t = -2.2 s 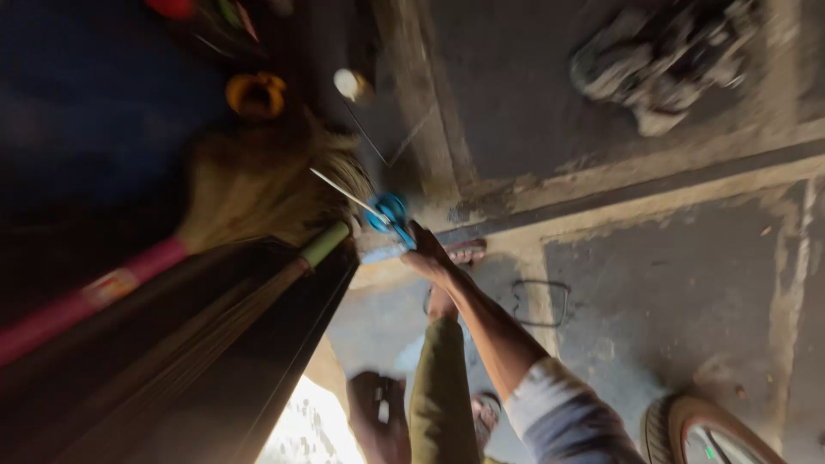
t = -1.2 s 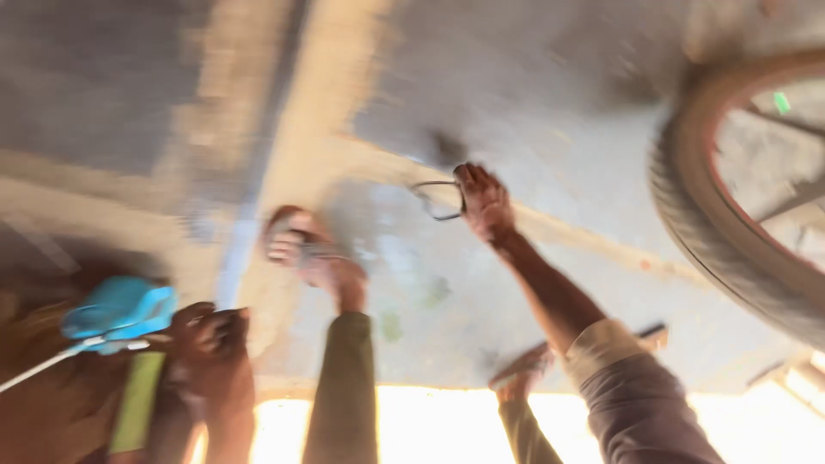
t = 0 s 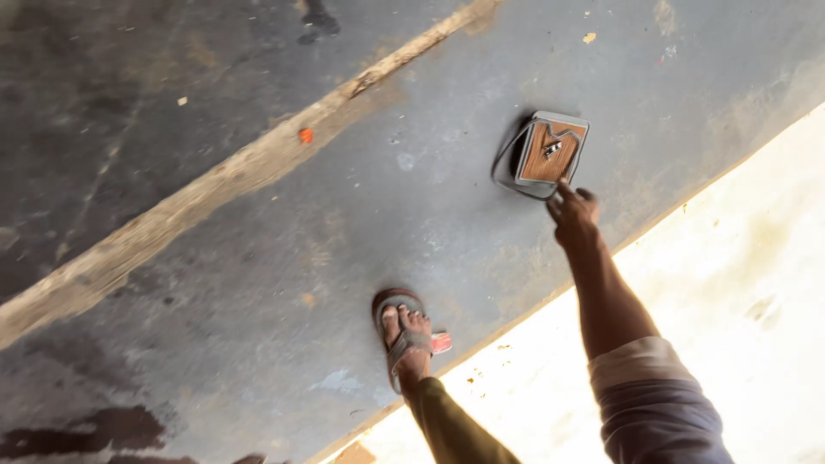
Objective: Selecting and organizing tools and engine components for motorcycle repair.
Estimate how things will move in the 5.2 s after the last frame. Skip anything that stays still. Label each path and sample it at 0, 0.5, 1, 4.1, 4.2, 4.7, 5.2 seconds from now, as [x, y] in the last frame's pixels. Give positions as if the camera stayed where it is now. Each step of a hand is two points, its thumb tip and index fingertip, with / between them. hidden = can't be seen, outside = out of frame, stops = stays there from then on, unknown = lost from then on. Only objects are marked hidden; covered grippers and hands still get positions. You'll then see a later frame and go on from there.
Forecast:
black rubber gasket: [528, 162] [508, 167] [288, 348] outside stops
orange pleated air filter: [550, 151] [540, 164] [282, 335] outside stops
right hand: [560, 186]/[569, 184] [548, 195]/[541, 193] [325, 338]/[324, 335] unknown

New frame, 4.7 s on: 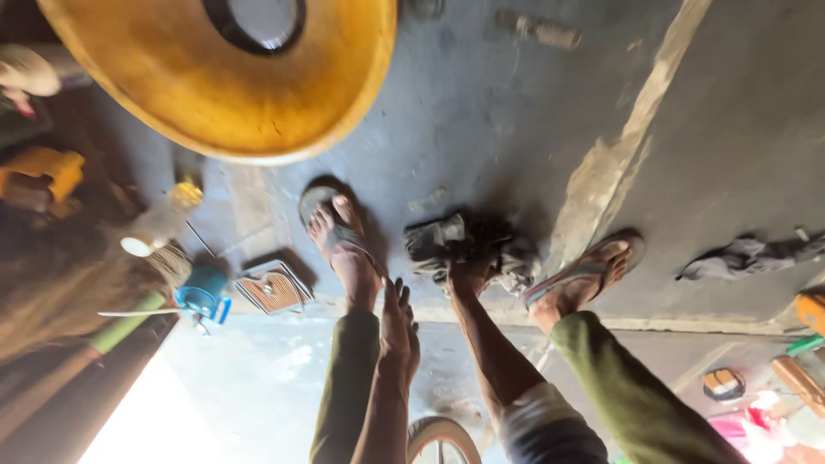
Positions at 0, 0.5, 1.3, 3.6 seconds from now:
large greasy grey-beige rag: [470, 254] [506, 277] [544, 337] [581, 379]
left hand: [387, 287]/[397, 279] [488, 321]/[518, 300] [555, 375]/[535, 362] outside/[686, 463]
right hand: [449, 251]/[494, 245] [519, 295]/[516, 279] [557, 324]/[547, 299] [530, 369]/[504, 345]

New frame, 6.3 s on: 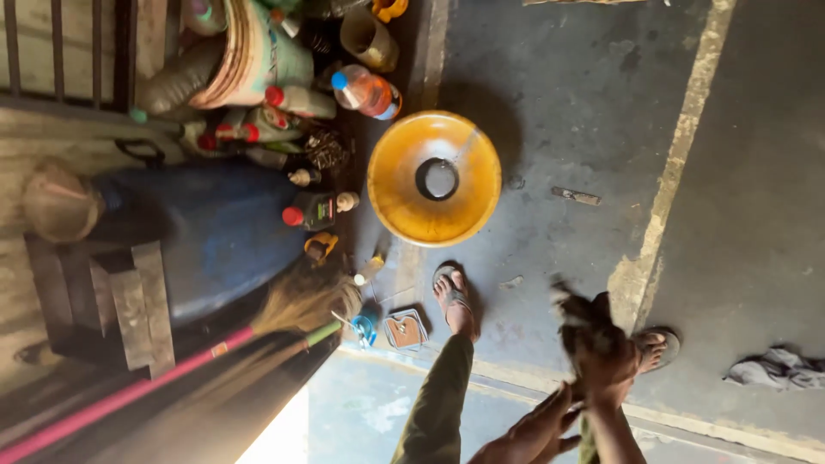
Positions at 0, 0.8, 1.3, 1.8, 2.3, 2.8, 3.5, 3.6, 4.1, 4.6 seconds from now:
large greasy grey-beige rag: [586, 329] [508, 322] [511, 255] [538, 246] stops
left hand: [582, 451]/[592, 439] [557, 325]/[551, 316] [597, 301]/[570, 266] outside outside outside outside outside outside outside
right hand: [580, 334]/[607, 332] [593, 372]/[566, 348] outside unknown

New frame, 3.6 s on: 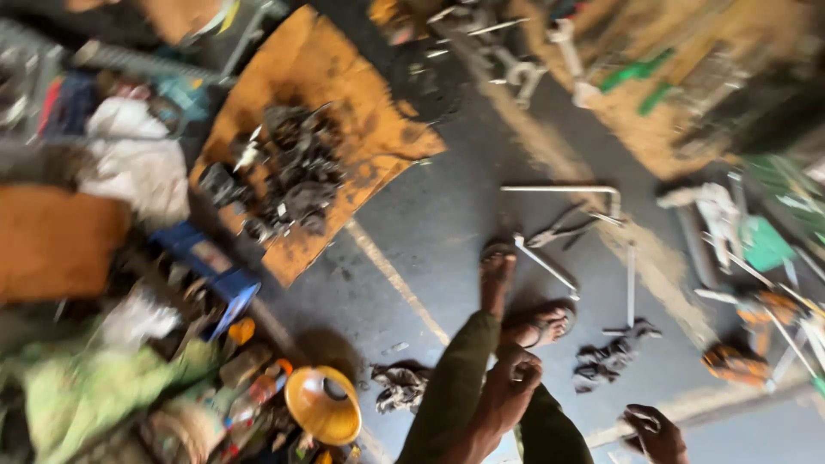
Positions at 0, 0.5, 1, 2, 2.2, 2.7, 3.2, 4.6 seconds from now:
black sprocket stand: [425, 80] [425, 80] [425, 80] [440, 85] [434, 88] [411, 221] [372, 295] hidden
left hand: [535, 370]/[534, 366] [543, 324]/[543, 326] [548, 247]/[543, 253] [460, 124]/[443, 86] [452, 129]/[438, 89] [410, 241]/[411, 223] [384, 313]/[378, 298] [360, 55]/[356, 55]
right hand: [631, 415]/[622, 398] [647, 409]/[631, 431] [584, 309]/[585, 308] [588, 283]/[592, 283] [585, 249]/[586, 249] [546, 175]/[545, 175] [545, 224]/[547, 220] outside

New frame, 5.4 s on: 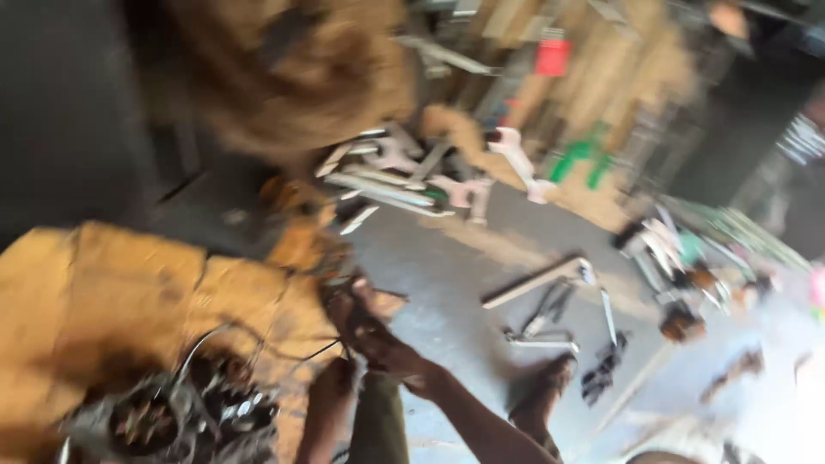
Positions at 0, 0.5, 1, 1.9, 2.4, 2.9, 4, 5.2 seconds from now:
small dark grey cloth: [603, 367] [603, 367] [603, 367] [603, 367] [603, 367] [603, 367] [603, 367] [642, 354]
black metal stool: [62, 116] [62, 116] [62, 116] outside [364, 298] [539, 393] [501, 426] [501, 426]
long silver ring spanner: [541, 342] [541, 342] [541, 342] [541, 342] [541, 342] [541, 342] [541, 342] [561, 340]
right hand: [376, 335]/[366, 323] [590, 242]/[597, 233] [615, 214]/[617, 209] outside unknown

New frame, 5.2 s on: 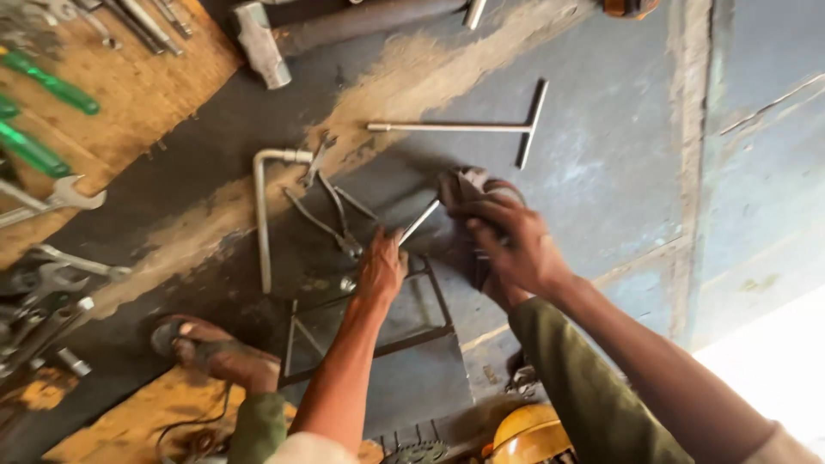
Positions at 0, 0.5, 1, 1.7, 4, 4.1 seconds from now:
small dark grey cloth: [469, 196] [389, 273] [417, 409] [462, 372] [136, 291] [38, 442]
long silver ring spanner: [410, 229] [251, 387] [174, 438] [177, 418] hidden hidden
left hand: [399, 248]/[397, 232] [273, 444]/[280, 426] [186, 456]/[202, 447] [176, 447]/[199, 431] [106, 294]/[139, 278] outside
right hand: [481, 226]/[464, 209] [388, 312]/[376, 309] [404, 437]/[400, 431] [485, 385]/[467, 391] [234, 370]/[239, 339] outside

